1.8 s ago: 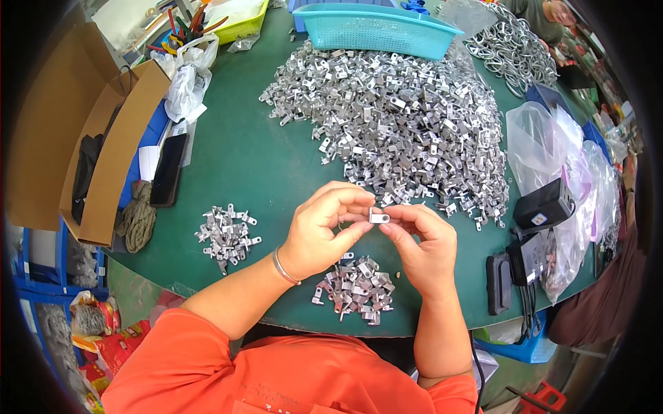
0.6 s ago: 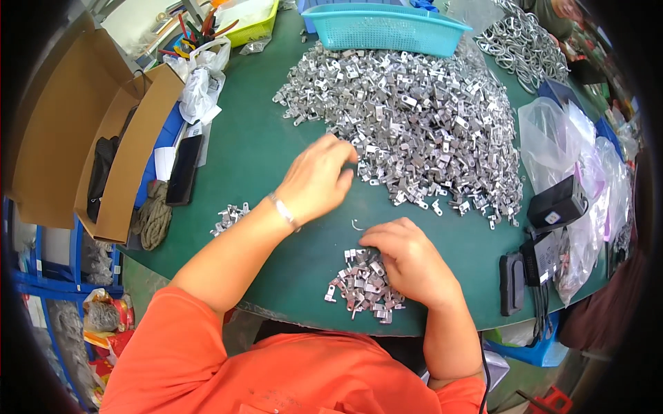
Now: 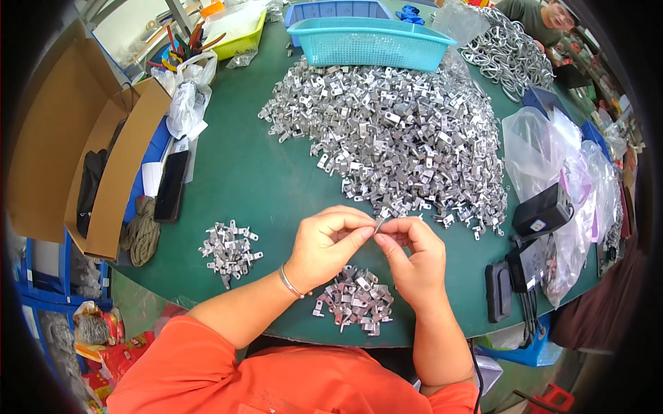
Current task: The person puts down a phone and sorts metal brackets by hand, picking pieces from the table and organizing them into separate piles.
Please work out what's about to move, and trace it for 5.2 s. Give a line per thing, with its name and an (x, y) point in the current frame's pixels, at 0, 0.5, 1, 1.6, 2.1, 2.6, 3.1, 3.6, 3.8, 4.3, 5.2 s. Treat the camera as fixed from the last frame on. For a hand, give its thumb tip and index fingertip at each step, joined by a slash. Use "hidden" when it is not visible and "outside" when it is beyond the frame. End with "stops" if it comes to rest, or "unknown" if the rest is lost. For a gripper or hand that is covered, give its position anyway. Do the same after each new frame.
small metal bracket: hidden hidden hidden hidden hidden (382, 216) (378, 232) (382, 236) (380, 234) hidden hidden
left hand: (367, 231)/(371, 224) (370, 239)/(376, 220) (371, 239)/(376, 225) (227, 239)/(228, 235) (322, 167)/(321, 164) (369, 212)/(375, 211) (361, 219)/(371, 225) (375, 252)/(377, 224) (374, 245)/(374, 226) (326, 187)/(326, 172) (354, 215)/(355, 211)
right hand: (376, 238)/(383, 227) (391, 227)/(380, 225) (383, 238)/(383, 230) (375, 247)/(374, 241) (375, 243)/(375, 236) (383, 236)/(392, 208) (385, 238)/(386, 226) (391, 238)/(392, 229) (385, 242)/(388, 227) (372, 252)/(368, 246) (367, 242)/(370, 234)

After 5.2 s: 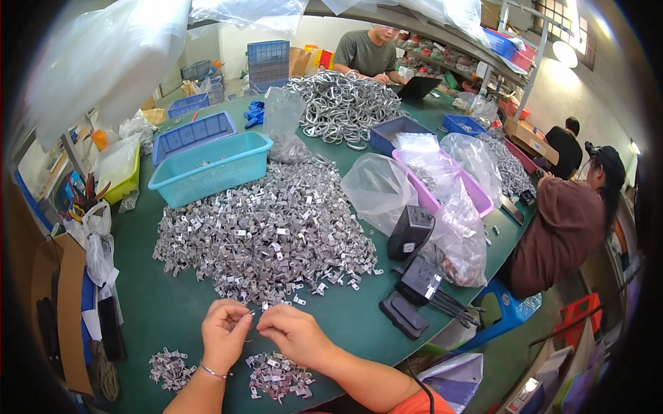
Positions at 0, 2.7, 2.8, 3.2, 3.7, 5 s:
small metal bracket: (252, 313) (252, 315) (268, 314) (252, 317) (254, 314) (248, 317)
left hand: (247, 316)/(246, 312) (261, 320)/(259, 314) (266, 319)/(263, 313) (257, 320)/(254, 315) (259, 320)/(256, 308) (250, 321)/(246, 313)

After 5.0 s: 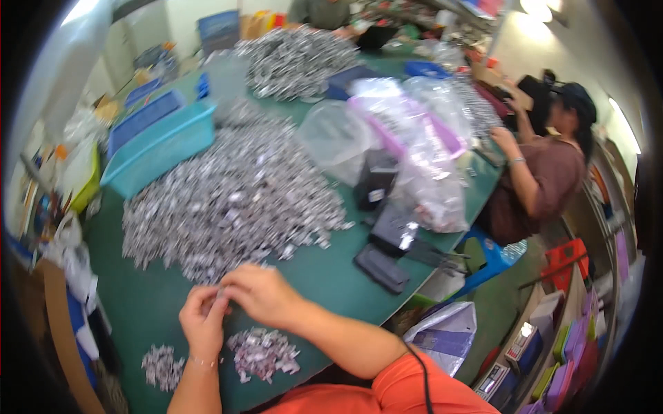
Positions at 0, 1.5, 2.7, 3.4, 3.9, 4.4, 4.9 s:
small metal bracket: (222, 292) (246, 322) stops
small metal bracket: hidden (222, 278) (235, 283) (162, 344) hidden hidden hidden
left hand: (229, 296)/(224, 288) (215, 279)/(218, 269) (220, 284)/(223, 275) (162, 353)/(163, 345) (215, 278)/(210, 273) (232, 303)/(227, 292) (235, 312)/(230, 300)
right hand: (232, 289)/(229, 283) (259, 315)/(251, 311) (243, 282)/(239, 278) (248, 311)/(237, 308) (246, 305)/(242, 303) (243, 301)/(238, 286) (241, 302)/(236, 292)

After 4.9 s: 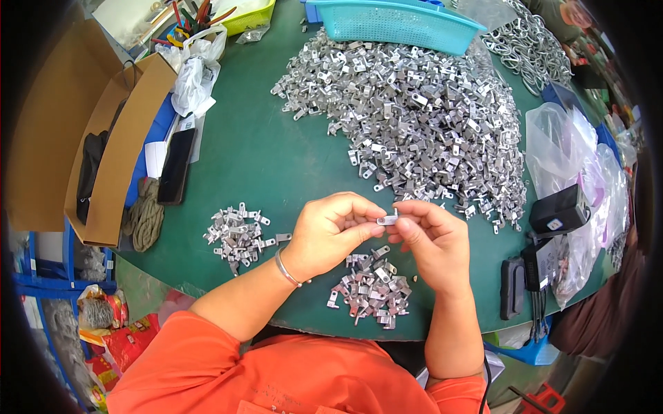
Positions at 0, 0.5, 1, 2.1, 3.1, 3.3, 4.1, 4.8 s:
small metal bracket: hidden hidden hidden (401, 215) (376, 262) hidden hidden hidden
small metal bracket: hidden hidden hidden hidden hidden hidden (396, 215) (389, 227)
left hand: (377, 230)/(380, 214) (286, 222)/(288, 220) (308, 211)/(313, 200) (385, 223)/(392, 206) (369, 173)/(370, 169) (372, 182)/(370, 177) (380, 201)/(390, 203) (348, 177)/(352, 160)
right hand: (394, 225)/(395, 211) (405, 230)/(400, 225) (419, 218)/(414, 212) (403, 218)/(408, 203) (387, 261)/(382, 256) (381, 253)/(376, 247) (401, 223)/(403, 211) (398, 233)/(396, 221)

